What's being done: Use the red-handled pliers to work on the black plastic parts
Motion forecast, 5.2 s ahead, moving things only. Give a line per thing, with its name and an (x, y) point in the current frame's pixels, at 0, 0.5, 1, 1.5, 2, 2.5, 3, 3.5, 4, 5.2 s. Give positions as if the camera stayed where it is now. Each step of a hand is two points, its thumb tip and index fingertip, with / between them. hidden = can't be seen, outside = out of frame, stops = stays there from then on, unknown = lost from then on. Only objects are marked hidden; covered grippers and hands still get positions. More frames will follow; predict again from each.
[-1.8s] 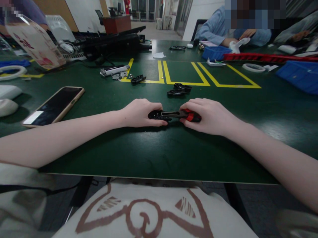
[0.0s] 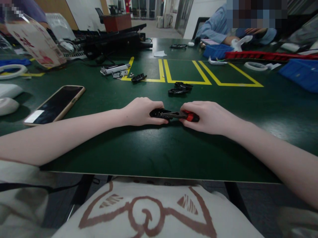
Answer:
black plastic part: (160, 114) (160, 114) (160, 115) (161, 115) (163, 111) (162, 110) (162, 115) (162, 117) (163, 117) (163, 120)
left hand: (167, 122)/(160, 114) (167, 122)/(161, 114) (167, 124)/(163, 114) (165, 124)/(165, 107) (170, 124)/(169, 89) (169, 121)/(169, 96) (167, 126)/(169, 109) (170, 128)/(172, 111) (171, 129)/(170, 113) (171, 132)/(169, 114)

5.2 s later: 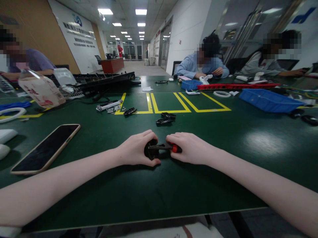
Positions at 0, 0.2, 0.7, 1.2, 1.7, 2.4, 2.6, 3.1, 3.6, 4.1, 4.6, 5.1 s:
red-handled pliers: (171, 147) (171, 148) (166, 136) (163, 131) (165, 132) (165, 132) (166, 132) (165, 133) (164, 135) (164, 135) (167, 129) (167, 127)
black plastic part: (152, 150) (151, 151) (149, 142) (147, 134) (148, 135) (144, 140) (146, 138) (147, 142) (147, 141) (147, 141) (146, 141) (144, 139)
left hand: (159, 162)/(156, 144) (159, 162)/(157, 144) (159, 151)/(154, 141) (155, 141)/(151, 131) (157, 147)/(152, 131) (150, 150)/(148, 135) (150, 146)/(146, 136) (152, 152)/(141, 142) (152, 146)/(140, 142) (152, 145)/(140, 141) (150, 145)/(146, 138) (150, 141)/(144, 139)
right hand: (170, 152)/(170, 148) (170, 152)/(170, 148) (170, 137)/(164, 136) (166, 134)/(161, 132) (166, 135)/(163, 134) (166, 133)/(163, 133) (165, 133)/(163, 132) (164, 134)/(160, 132) (162, 136)/(160, 136) (163, 137)/(161, 137) (164, 132)/(161, 128) (162, 134)/(161, 126)

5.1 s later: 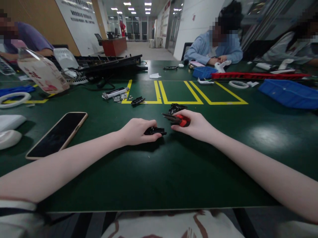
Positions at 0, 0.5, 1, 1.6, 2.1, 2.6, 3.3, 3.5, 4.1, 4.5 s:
red-handled pliers: (180, 120) (186, 121) (176, 128) (176, 128) (175, 130) (175, 127) (174, 131) stops
right hand: (173, 127)/(173, 119) (179, 129)/(178, 122) (169, 135)/(172, 123) (168, 132)/(175, 127) (168, 133)/(176, 130) (168, 132)/(177, 129) (169, 134)/(176, 130) (169, 134)/(176, 129) (169, 134)/(179, 134) (169, 135)/(180, 136)

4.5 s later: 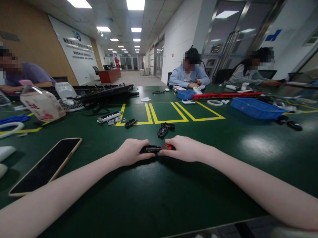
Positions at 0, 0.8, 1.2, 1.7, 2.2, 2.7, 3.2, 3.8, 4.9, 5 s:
right hand: (159, 152)/(170, 153) (168, 150)/(167, 147) (167, 149)/(166, 146) (167, 150)/(167, 149) (166, 149)/(166, 148) (165, 149)/(165, 146) (162, 150)/(161, 145) (161, 149)/(161, 144) (163, 146)/(163, 142) (164, 146)/(163, 142)

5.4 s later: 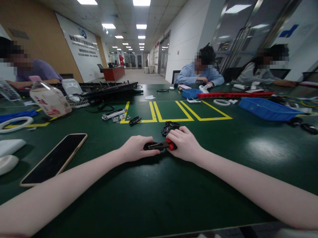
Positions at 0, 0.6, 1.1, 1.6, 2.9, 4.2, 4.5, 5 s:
red-handled pliers: (168, 145) (168, 144) (169, 146) (170, 146) (181, 128) (183, 145) (184, 142) (184, 142)
black plastic part: (153, 147) (153, 145) (154, 146) (153, 147) (155, 148) (154, 145) (154, 144) (160, 142)
left hand: (159, 151)/(150, 149) (158, 152)/(151, 146) (158, 152)/(153, 146) (159, 152)/(151, 149) (159, 154)/(156, 144) (152, 148)/(152, 142) (157, 146)/(160, 140) (164, 146)/(163, 138)
right hand: (168, 145)/(167, 141) (168, 146)/(168, 143) (170, 150)/(173, 150) (171, 149)/(173, 149) (173, 136)/(174, 125) (185, 150)/(180, 138) (186, 147)/(181, 136) (186, 149)/(180, 135)

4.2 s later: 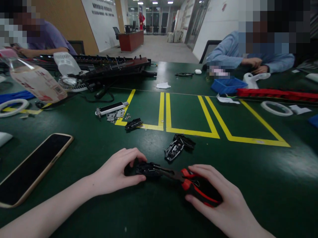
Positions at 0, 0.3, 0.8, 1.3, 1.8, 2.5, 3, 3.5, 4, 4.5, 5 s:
red-handled pliers: (190, 182) (192, 180) (193, 180) (198, 186) (207, 192) (211, 188) (211, 192) (210, 189) (209, 183) (211, 184) (209, 188)
black plastic part: (148, 171) (148, 170) (158, 166) (163, 171) (168, 176) (170, 171) (169, 173) (167, 168) (168, 165) (170, 166) (167, 169)
left hand: (144, 176)/(146, 163) (151, 175)/(158, 163) (160, 177)/(164, 159) (171, 193)/(170, 168) (165, 202)/(193, 170) (177, 203)/(190, 167) (175, 204)/(188, 178) (174, 193)/(185, 172) (173, 192)/(184, 159) (177, 200)/(186, 152) (181, 198)/(178, 162)
right hand: (190, 192)/(188, 169) (193, 189)/(189, 168) (192, 191)/(189, 166) (197, 194)/(193, 172) (206, 199)/(203, 176) (213, 198)/(207, 174) (212, 197)/(207, 174) (211, 196)/(206, 174) (207, 191)/(203, 171) (210, 193)/(205, 173) (209, 196)/(205, 175)

